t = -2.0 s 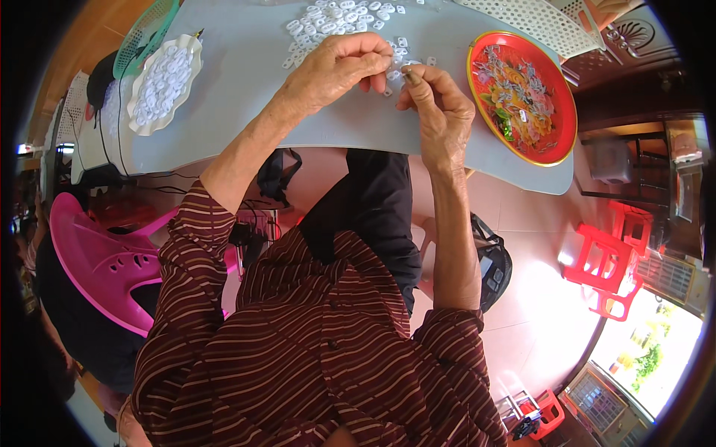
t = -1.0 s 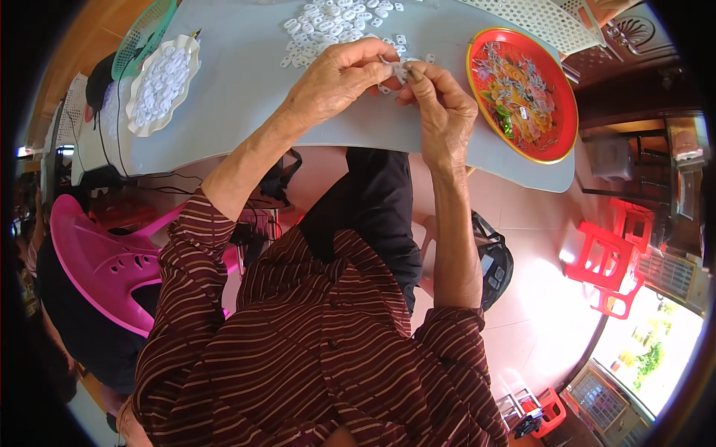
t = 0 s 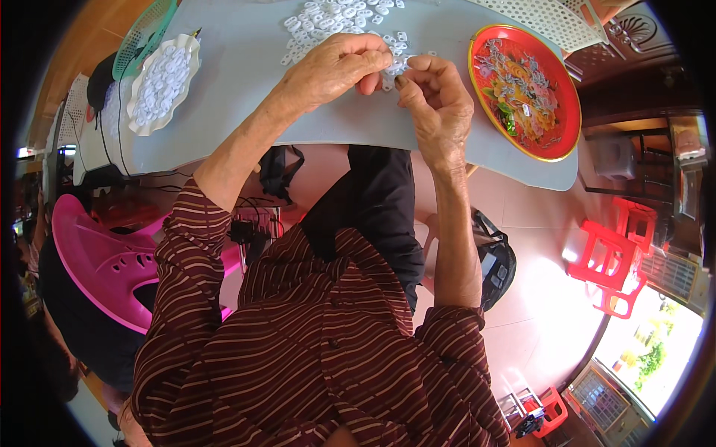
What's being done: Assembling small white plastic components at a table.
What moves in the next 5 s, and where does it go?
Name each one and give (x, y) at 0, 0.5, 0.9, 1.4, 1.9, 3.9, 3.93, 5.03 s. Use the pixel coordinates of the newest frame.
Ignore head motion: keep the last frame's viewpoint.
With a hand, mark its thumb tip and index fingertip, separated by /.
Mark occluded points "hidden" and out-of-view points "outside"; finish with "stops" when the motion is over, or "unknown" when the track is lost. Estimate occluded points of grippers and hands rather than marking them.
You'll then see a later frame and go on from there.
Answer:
small white plastic base piece: (403, 71) (403, 72) (388, 84) (389, 87) (385, 95) hidden hidden hidden
small white plastic cover piece: (396, 63) (404, 64) (394, 74) (392, 82) (386, 91) hidden hidden hidden
small white plastic base piece: hidden hidden hidden hidden hidden (386, 25) (386, 25) (383, 59)
left hand: (391, 57)/(387, 72) (396, 62)/(390, 79) (384, 69)/(379, 78) (384, 71)/(372, 90) (376, 80)/(370, 94) (387, 94)/(385, 113) (387, 94)/(385, 113) (365, 52)/(380, 63)

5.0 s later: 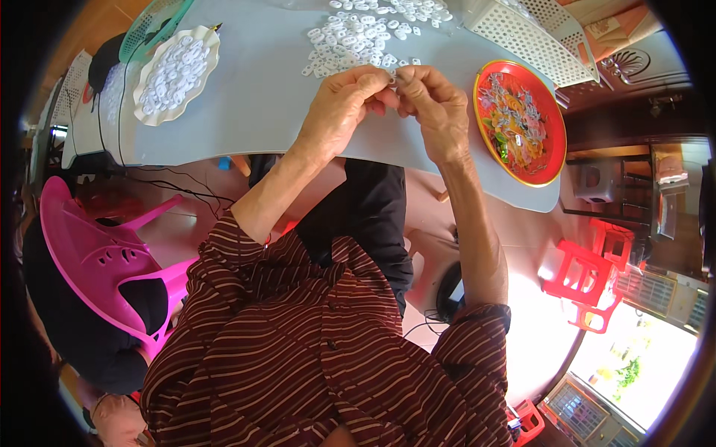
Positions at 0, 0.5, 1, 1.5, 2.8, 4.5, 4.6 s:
small white plastic base piece: (394, 82) (384, 107) (385, 110) (384, 114) (386, 109) (396, 106) (396, 104)
left hand: (383, 74)/(393, 86) (381, 113)/(374, 126) (380, 111)/(377, 127) (379, 118)/(374, 131) (380, 110)/(375, 126) (391, 110)/(384, 121) (390, 109)/(384, 120)
right hand: (403, 75)/(396, 78) (395, 100)/(389, 105) (428, 69)/(428, 66) (433, 68)/(431, 67) (399, 102)/(395, 100) (400, 95)/(399, 108) (400, 95)/(398, 107)

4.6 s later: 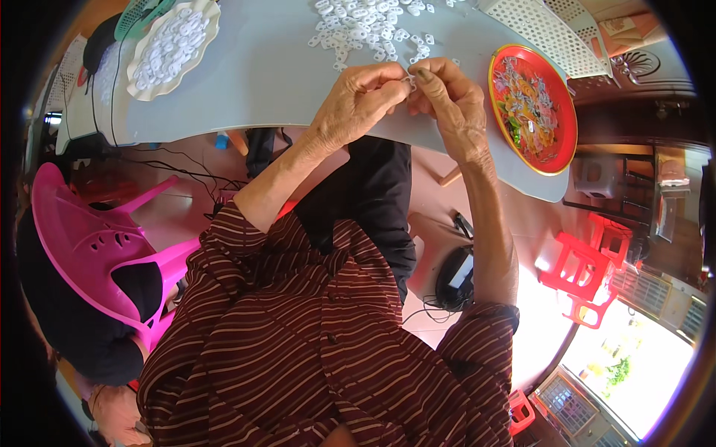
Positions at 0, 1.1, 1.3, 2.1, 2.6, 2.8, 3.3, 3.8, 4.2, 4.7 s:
small white plastic base piece: (411, 82) (415, 83) (419, 84) (417, 80) (432, 76) (433, 79) (422, 76) stops
small white plastic cover piece: hidden hidden hidden (378, 33) (419, 74) (421, 77) (421, 56) (424, 64) (423, 68) (423, 70)
left hand: (406, 85)/(398, 97) (413, 89)/(405, 100) (412, 83)/(408, 88) (369, 39)/(372, 31) (410, 73)/(411, 69) (410, 73)/(402, 77) (414, 53)/(417, 64) (418, 60)/(414, 74) (414, 69)/(405, 79) (408, 69)/(398, 76)
right hand: (418, 71)/(414, 84) (420, 79)/(418, 87) (424, 80)/(420, 86) (422, 81)/(416, 82) (447, 72)/(431, 70) (448, 76)/(432, 73) (427, 81)/(427, 68) stops

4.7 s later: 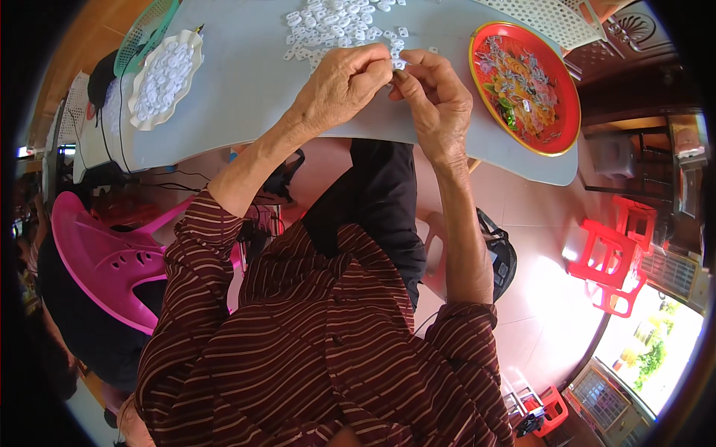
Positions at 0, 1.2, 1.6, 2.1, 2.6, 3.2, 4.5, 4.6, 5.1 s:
small white plastic base piece: (397, 70) (381, 92) (382, 95) hidden hidden hidden hidden hidden hidden
small white plastic cover piece: (398, 65) (382, 86) (382, 92) hidden hidden hidden hidden hidden hidden
small white plastic base piece: hidden hidden hidden hidden hidden hidden (389, 32) (391, 31) (382, 58)
left hand: (382, 67)/(375, 76) (368, 81)/(352, 90) (372, 86)/(358, 91) (373, 77)/(367, 102) (378, 82)/(370, 108) (388, 96)/(386, 99) (386, 85)/(379, 104) (391, 90)/(386, 101) (380, 63)/(377, 61)
right hand: (400, 77)/(404, 58) (373, 104)/(385, 82) (374, 103)/(385, 90) (433, 36)/(441, 28) outside (418, 38)/(412, 28) (396, 34)/(403, 28) (398, 34)/(400, 31) (394, 59)/(392, 51)

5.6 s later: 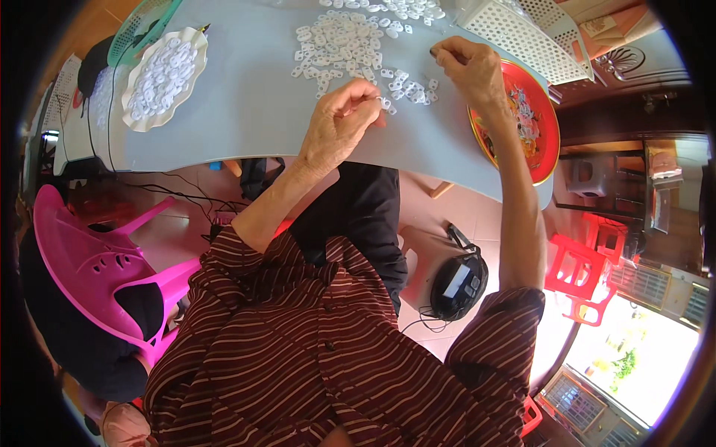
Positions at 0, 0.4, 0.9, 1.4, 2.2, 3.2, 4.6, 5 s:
right hand: (441, 48)/(443, 48) (427, 72)/(429, 67) (434, 70)/(436, 69) (437, 71)/(441, 71) (400, 103)/(396, 105) (399, 100)/(405, 91) (394, 100)/(393, 111) (396, 103)/(396, 112)

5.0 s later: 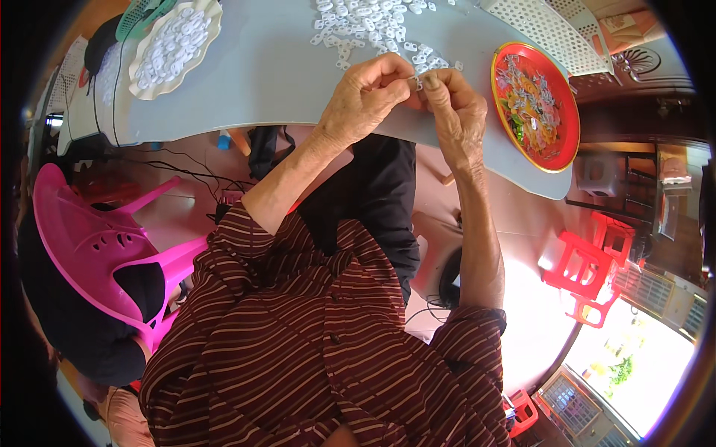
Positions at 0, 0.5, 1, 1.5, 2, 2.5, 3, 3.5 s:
small white plastic base piece: (417, 82) (418, 79) (448, 77) (429, 76) stops
left hand: (411, 84)/(410, 86) (414, 84)/(414, 86) (369, 35)/(372, 36) (380, 36)/(375, 37) (367, 45)/(365, 40) (343, 31)/(351, 24) (358, 26)/(365, 21) (385, 48)/(390, 42)
right hand: (423, 77)/(422, 87) (420, 77)/(420, 88) (452, 78)/(444, 80) (431, 77)/(427, 79) stops

